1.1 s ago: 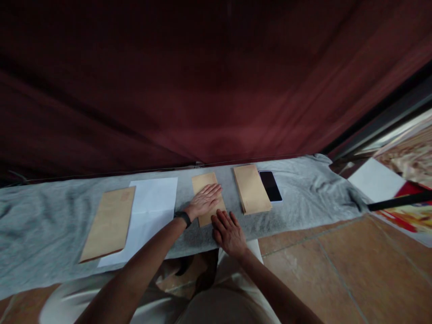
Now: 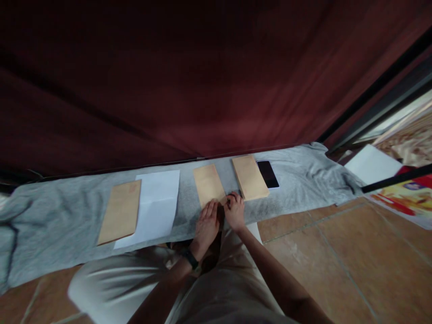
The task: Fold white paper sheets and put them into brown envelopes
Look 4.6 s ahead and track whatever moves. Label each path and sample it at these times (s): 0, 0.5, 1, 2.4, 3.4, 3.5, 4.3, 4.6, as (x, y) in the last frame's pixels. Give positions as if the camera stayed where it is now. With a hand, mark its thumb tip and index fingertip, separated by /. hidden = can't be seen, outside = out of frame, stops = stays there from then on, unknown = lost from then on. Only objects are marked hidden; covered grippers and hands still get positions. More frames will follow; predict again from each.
brown envelope: (210, 187) (194, 174) (205, 186) (207, 191) stops
left hand: (214, 217)/(217, 203) (196, 189)/(197, 184) (210, 200)/(212, 205) (214, 183)/(216, 173) (216, 229)/(215, 209) (216, 229)/(215, 209) (210, 228)/(208, 209) (211, 231)/(205, 211)
right hand: (228, 204)/(225, 197) (221, 198)/(215, 193) (224, 203)/(220, 195) (220, 218)/(215, 207) (221, 218)/(216, 207) (219, 219)/(214, 207) (210, 224)/(206, 212) (217, 222)/(214, 209)

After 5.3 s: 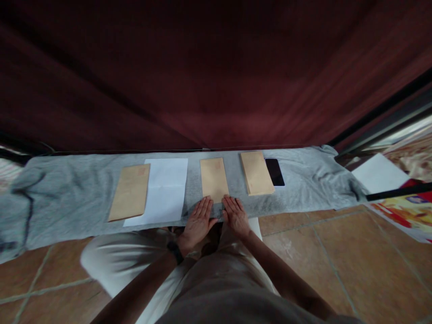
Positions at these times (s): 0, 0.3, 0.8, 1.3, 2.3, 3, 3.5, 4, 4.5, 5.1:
brown envelope: (215, 181) (214, 180) (215, 179) (215, 179) (223, 178) (218, 182) (215, 187) (210, 184) stops
left hand: (216, 219)/(213, 201) (214, 217)/(214, 201) (207, 204)/(209, 195) (212, 200)/(211, 192) (225, 201)/(222, 198) (205, 196)/(210, 185) (199, 201)/(201, 187) (216, 208)/(218, 197) (208, 212)/(217, 202) (220, 220)/(219, 205)
right hand: (224, 212)/(222, 199) (218, 214)/(215, 201) (224, 212)/(222, 199) (223, 209)/(220, 196) (229, 197)/(227, 199) (237, 201)/(230, 189) (229, 208)/(222, 195) (220, 210)/(216, 196) (222, 206)/(221, 195) (229, 202)/(228, 191)

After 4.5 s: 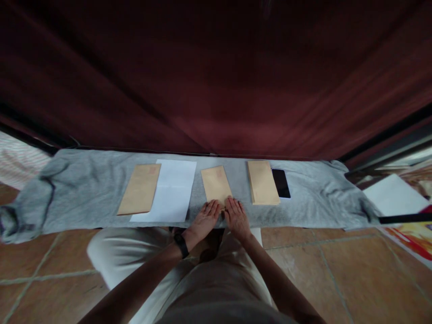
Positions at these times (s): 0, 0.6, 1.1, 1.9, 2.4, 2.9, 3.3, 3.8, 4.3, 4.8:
brown envelope: (217, 186) (217, 189) (218, 188) (226, 186) (226, 190) (226, 187) (226, 187) (254, 173) (269, 180) (265, 180)
left hand: (212, 216)/(222, 207) (224, 226)/(223, 210) (211, 218)/(220, 208) (227, 203)/(230, 192) (235, 182)/(234, 173) (225, 204)/(228, 195) (221, 202)/(216, 192) (250, 196)/(246, 192) (265, 197)/(261, 191) (259, 197)/(254, 189)
right hand: (226, 212)/(226, 201) (234, 209)/(233, 198) (234, 202)/(233, 198) (223, 223)/(221, 212) (222, 222)/(221, 208) (221, 222)/(221, 209) (221, 220)/(222, 205) (260, 196)/(255, 191) (281, 199)/(280, 197) (277, 202)/(278, 197)

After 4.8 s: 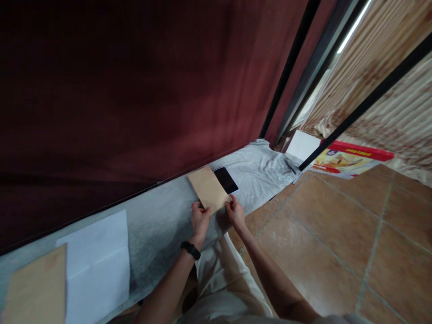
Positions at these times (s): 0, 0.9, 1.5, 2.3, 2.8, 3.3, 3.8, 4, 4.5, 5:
white paper sheet: (93, 266) (93, 266) (93, 266) (93, 266) (93, 266) (93, 266) (93, 266) (93, 266) (87, 284) (123, 262)
left hand: (210, 208)/(203, 203) (199, 200)/(195, 197) unknown
right hand: (227, 203)/(228, 196) (229, 194)/(228, 191) (218, 187)/(216, 187) (219, 188)/(217, 188) (217, 190)/(215, 184) (214, 190)/(212, 186) (200, 186)/(196, 178) (199, 187)/(196, 178) (193, 190)/(190, 181) (151, 240)/(151, 240)

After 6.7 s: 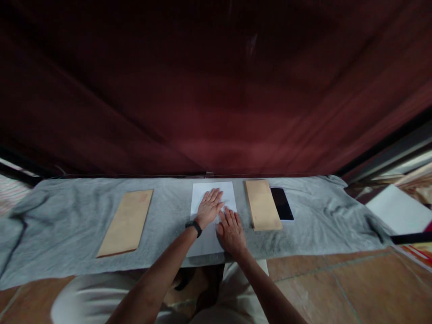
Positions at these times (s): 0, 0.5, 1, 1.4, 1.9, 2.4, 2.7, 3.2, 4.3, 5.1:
white paper sheet: (214, 216) (213, 216) (214, 215) (214, 213) (215, 213) (216, 212) (215, 210) (216, 213) (215, 212) (212, 226)
left hand: (222, 204)/(222, 194) (197, 207)/(194, 198) (196, 206)/(191, 195) (196, 205)/(191, 194) (214, 211)/(214, 200) (213, 217)/(209, 204) (211, 218)/(208, 205) (221, 235)/(221, 220) (198, 249)/(209, 238) (182, 246)/(196, 232)
right hand: (219, 226)/(220, 212) (219, 225)/(220, 212) (220, 213)/(220, 201) (221, 207)/(222, 197) (218, 204)/(218, 195) (223, 195)/(223, 186) (216, 217)/(218, 205) (227, 231)/(230, 216) (230, 236)/(229, 222) (240, 251)/(229, 246)

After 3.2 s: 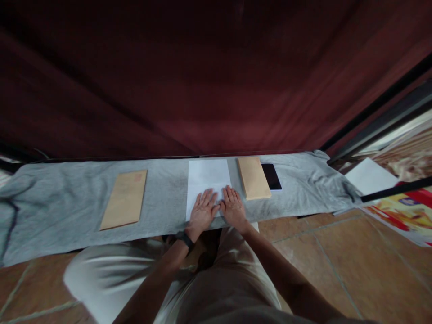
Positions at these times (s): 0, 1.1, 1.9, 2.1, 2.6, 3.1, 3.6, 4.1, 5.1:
white paper sheet: (210, 187) (210, 187) (207, 199) (207, 194) (206, 183) (208, 199) (212, 188) (210, 183) (209, 178)
left hand: (216, 206)/(215, 194) (195, 218)/(205, 209) (180, 217)/(192, 204) (185, 210)/(192, 204) (188, 195)/(189, 194) (184, 207)/(190, 207) (189, 211)/(199, 207) (191, 194)/(189, 200) (192, 180)/(189, 183)
right hand: (221, 202)/(224, 190) (224, 205)/(223, 195) (233, 217)/(223, 214) (231, 209)/(226, 207) (227, 190)/(227, 193) (232, 208)/(224, 204) (228, 208)/(221, 199) (231, 192)/(230, 194) (228, 177)/(231, 178)

